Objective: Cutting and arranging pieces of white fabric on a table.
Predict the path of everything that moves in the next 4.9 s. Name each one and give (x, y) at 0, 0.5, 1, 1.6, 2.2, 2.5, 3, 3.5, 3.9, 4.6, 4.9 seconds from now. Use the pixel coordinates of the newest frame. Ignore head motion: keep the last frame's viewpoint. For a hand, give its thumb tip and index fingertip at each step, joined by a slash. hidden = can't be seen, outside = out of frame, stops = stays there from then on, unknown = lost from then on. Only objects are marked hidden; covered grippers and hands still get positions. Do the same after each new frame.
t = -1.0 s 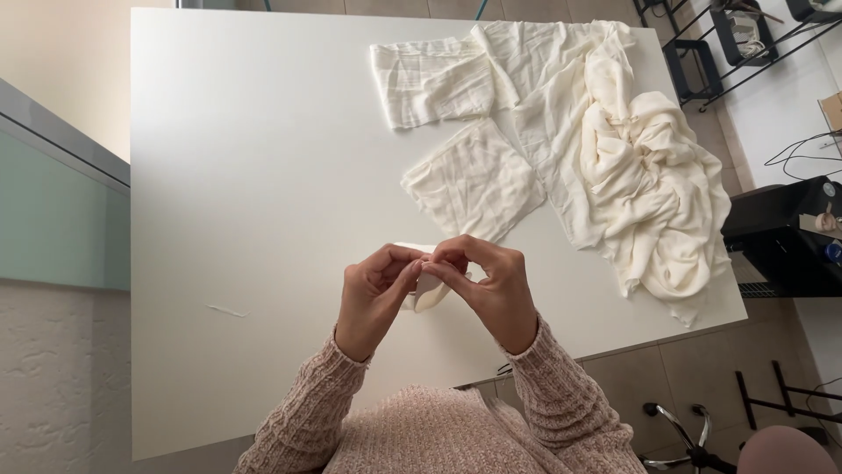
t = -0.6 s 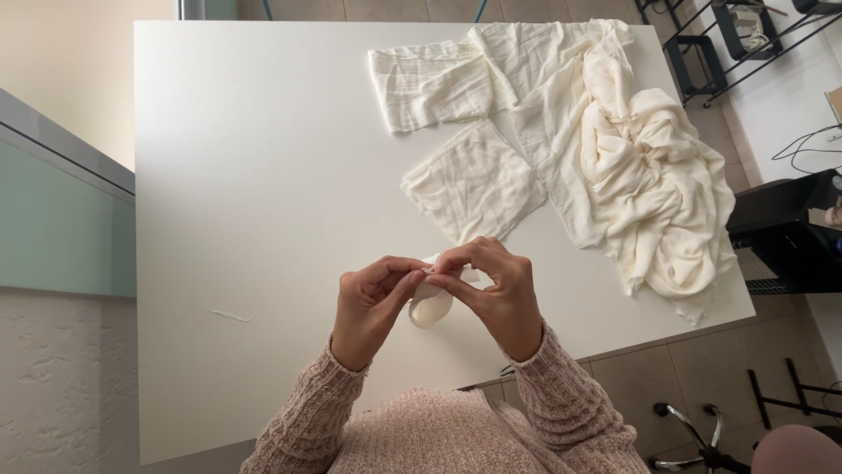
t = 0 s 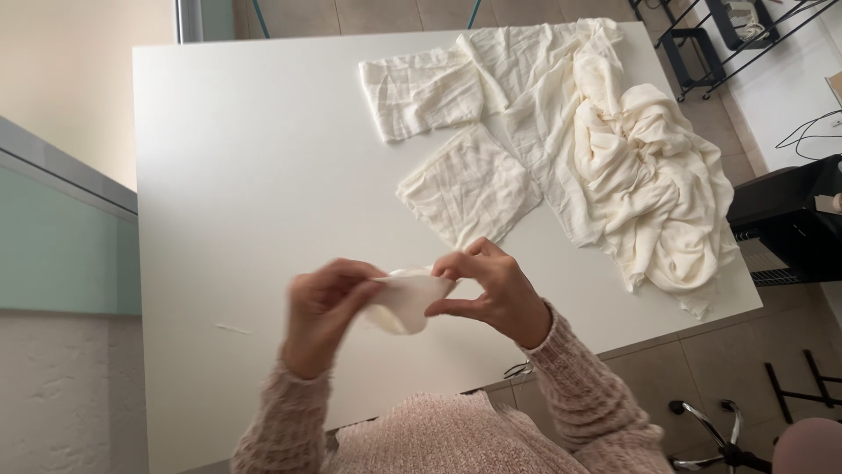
folded white fabric piece: (405, 299) (337, 290) (338, 307) (320, 302) (304, 244) (314, 274) (363, 303) (360, 267) (352, 254) (356, 258) (350, 253)
left hand: (379, 282)/(381, 275) (301, 262)/(303, 256) (280, 272)/(282, 268) (219, 266)/(223, 261) (162, 253)/(172, 244) (165, 269)/(171, 261) (257, 306)/(264, 300) (294, 241)/(293, 241) (267, 245)/(255, 236) (331, 327)/(320, 339) (327, 318)/(321, 328)
right hand: (425, 306)/(439, 278) (387, 335)/(403, 306) (392, 319)/(403, 316) (419, 287)/(425, 283) (443, 213)/(454, 216) (443, 228)/(457, 239) (465, 271)/(472, 234) (403, 205)/(399, 185) (350, 244)/(343, 215) unknown

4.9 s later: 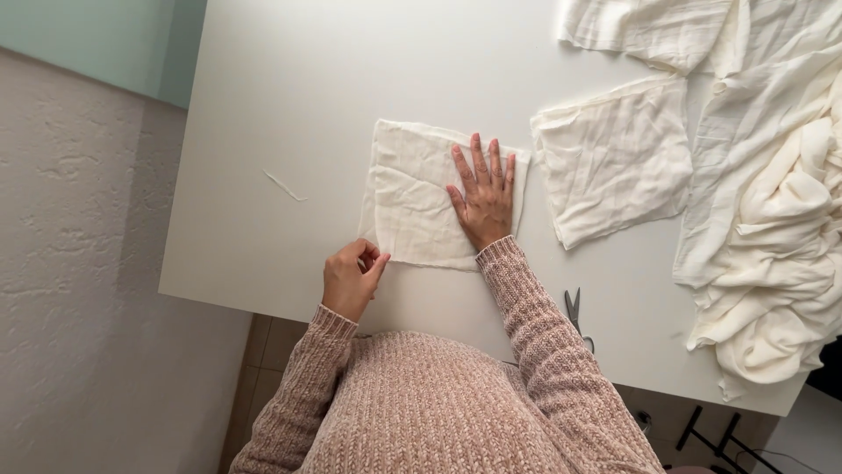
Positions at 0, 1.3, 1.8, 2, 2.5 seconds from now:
left hand: (386, 256)/(375, 263) (371, 261)/(363, 272) (359, 260)/(346, 263) (417, 217)/(422, 184) (420, 223)/(421, 188)
right hand: (445, 183)/(453, 147) (424, 294)/(435, 266) (425, 294)/(434, 269) (421, 294)/(432, 267) (460, 301)/(496, 276)

